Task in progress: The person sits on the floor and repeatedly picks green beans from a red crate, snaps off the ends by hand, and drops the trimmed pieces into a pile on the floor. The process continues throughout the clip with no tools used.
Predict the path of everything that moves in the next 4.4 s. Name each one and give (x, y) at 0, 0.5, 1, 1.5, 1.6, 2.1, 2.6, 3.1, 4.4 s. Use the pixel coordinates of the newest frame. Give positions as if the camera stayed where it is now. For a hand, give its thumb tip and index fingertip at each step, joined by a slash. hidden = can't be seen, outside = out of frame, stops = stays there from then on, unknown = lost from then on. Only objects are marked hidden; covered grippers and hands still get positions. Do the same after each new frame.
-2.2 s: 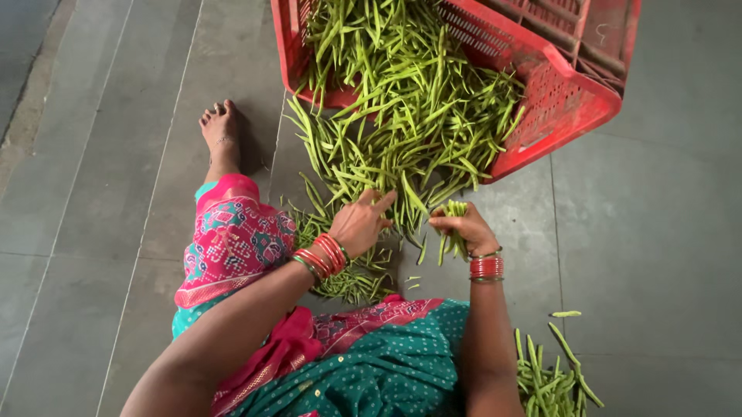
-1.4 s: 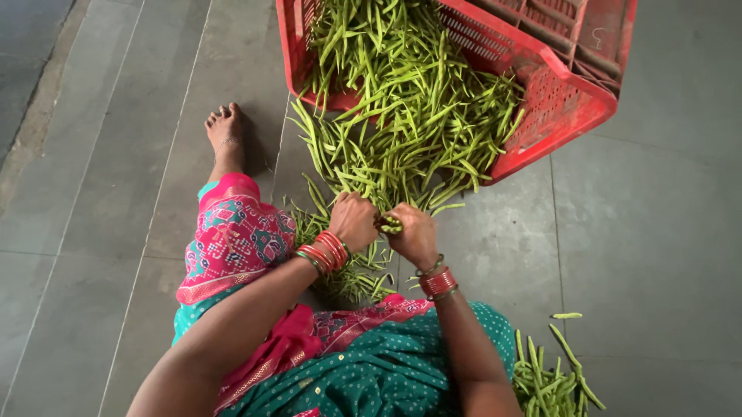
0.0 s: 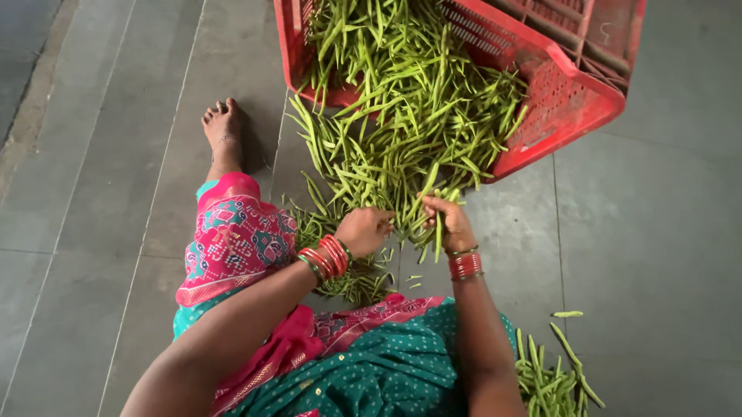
first bunch of green beans: (436, 220) (437, 210) (395, 230) (492, 226) (555, 268) (550, 401) hidden hidden hidden
left hand: (388, 227)/(392, 215) (363, 221)/(370, 217) (364, 227)/(362, 229) (365, 225)/(367, 228) (365, 240)/(361, 235) (368, 248)/(362, 237) (360, 253)/(348, 235) (360, 247)/(352, 236) (390, 237)/(391, 239)
right hand: (428, 195)/(418, 194) (421, 196)/(427, 190) (385, 225)/(381, 219) (483, 213)/(485, 211) (538, 250)/(549, 256) (538, 390)/(595, 402) (429, 187)/(456, 171) (439, 203)/(444, 196) (476, 189)/(467, 195)

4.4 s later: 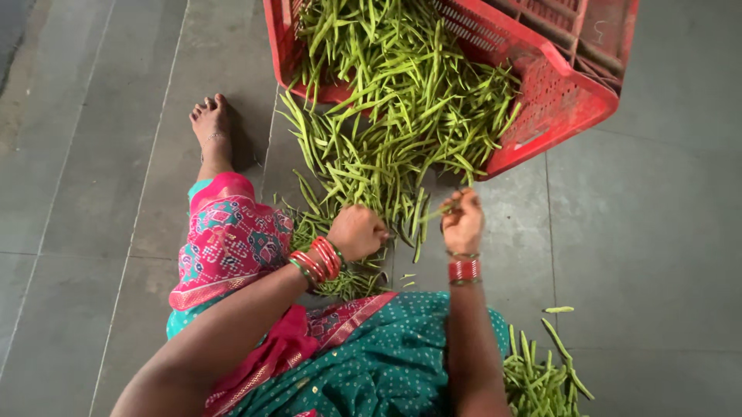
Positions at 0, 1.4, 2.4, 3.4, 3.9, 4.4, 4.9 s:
second bunch of green beans: (442, 211) (384, 227) (436, 224) (418, 230) (453, 227) (406, 194) (419, 213)
left hand: (383, 234)/(385, 236) (365, 229)/(359, 227) (386, 237)/(387, 227) (376, 221)/(383, 225) (393, 266)/(386, 263) (368, 251)/(366, 238) (380, 219)/(386, 222)
right hand: (469, 186)/(460, 192) (376, 225)/(378, 218) (410, 205)/(411, 209) (392, 227)/(390, 219) (477, 190)/(465, 200) (382, 185)/(385, 180) (409, 201)/(405, 201)

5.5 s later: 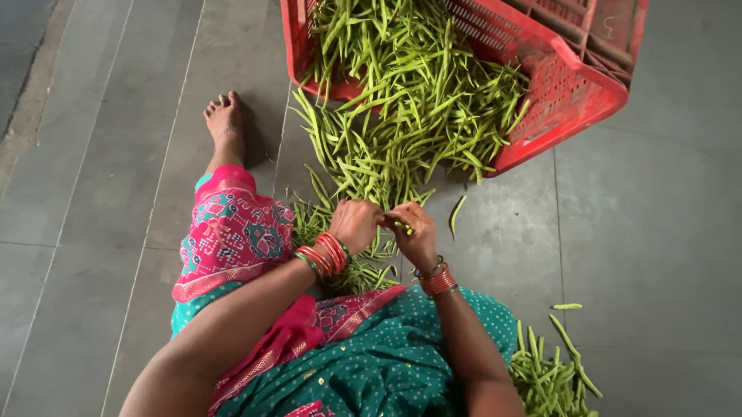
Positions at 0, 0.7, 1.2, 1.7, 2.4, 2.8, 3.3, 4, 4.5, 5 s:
second bunch of green beans: (403, 226) (443, 211) (421, 188) (394, 227) (468, 211) (408, 208) (418, 219) (420, 218) (434, 205) (409, 212)
left hand: (379, 216)/(380, 219) (395, 257)/(399, 238) (388, 241)/(390, 228) (371, 217)/(374, 218) (383, 234)/(384, 234) (381, 245)/(375, 234) (386, 225)/(380, 223) (385, 211)/(393, 210) (382, 260)/(385, 241) (369, 222)/(369, 219)
right hand: (386, 219)/(388, 213) (426, 181)/(427, 182) (400, 177)/(406, 172) (395, 225)/(384, 212) (491, 180)/(481, 182) (388, 207)/(405, 212) (394, 213)/(395, 219) (414, 204)/(406, 204) (411, 202)/(413, 196) (401, 211)/(392, 204)

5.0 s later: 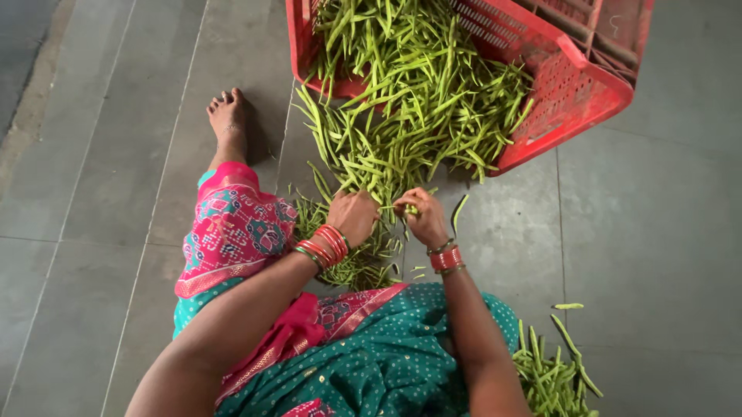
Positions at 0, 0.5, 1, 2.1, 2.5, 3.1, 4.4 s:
second bunch of green beans: (410, 211) (396, 226) (444, 212) (407, 220) (402, 225) (405, 222) (444, 213)
left hand: (371, 220)/(371, 218) (374, 219)/(369, 217) (390, 239)/(391, 233) (387, 210)/(381, 212) (379, 217)/(363, 220) (379, 217)/(378, 219) (377, 239)/(371, 233)
right hand: (403, 210)/(394, 202) (389, 221)/(383, 212) (461, 176)/(445, 188) (389, 209)/(384, 216) (385, 217)/(390, 203) (385, 218)/(387, 212) (423, 203)/(430, 208)

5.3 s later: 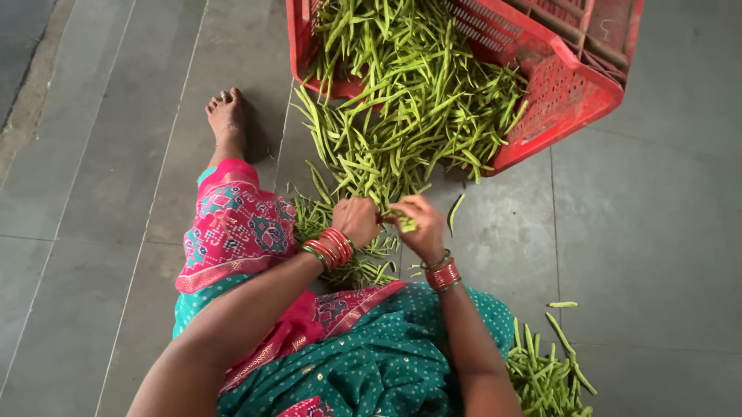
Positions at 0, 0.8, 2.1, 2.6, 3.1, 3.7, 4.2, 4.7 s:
second bunch of green beans: (406, 222) (469, 218) (398, 225) (415, 220) (458, 216) (408, 208) (420, 208) (437, 216)
left hand: (370, 224)/(368, 224) (377, 233)/(380, 230) (375, 217)/(371, 219) (391, 215)/(399, 213) (363, 241)/(364, 242) (369, 241)/(360, 234) (371, 238)/(361, 230) (393, 217)/(392, 217)
right hand: (393, 218)/(393, 207) (477, 180)/(469, 190) (384, 217)/(385, 208) (409, 207)/(407, 213) (443, 190)/(445, 190) (407, 208)/(393, 191) (404, 205)/(401, 199) (435, 193)/(433, 188)

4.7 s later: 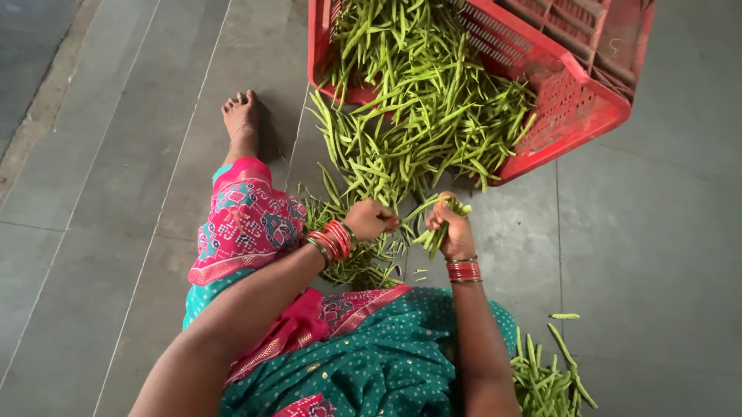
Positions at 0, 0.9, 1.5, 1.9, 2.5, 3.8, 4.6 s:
second bunch of green beans: (443, 224) (401, 230) (477, 228) (417, 217) (429, 229) (412, 225) (425, 220)
left hand: (399, 223)/(398, 223) (375, 222)/(374, 223) (377, 234)/(372, 239) (373, 239)/(366, 232) (394, 225)/(409, 200) (372, 238)/(370, 229) (383, 215)/(385, 217)
right hand: (441, 201)/(440, 196) (399, 227)/(393, 211) (499, 189)/(483, 194) (416, 219)/(408, 204) (409, 230)/(409, 225) (394, 229)/(405, 228) (403, 211)/(408, 202)

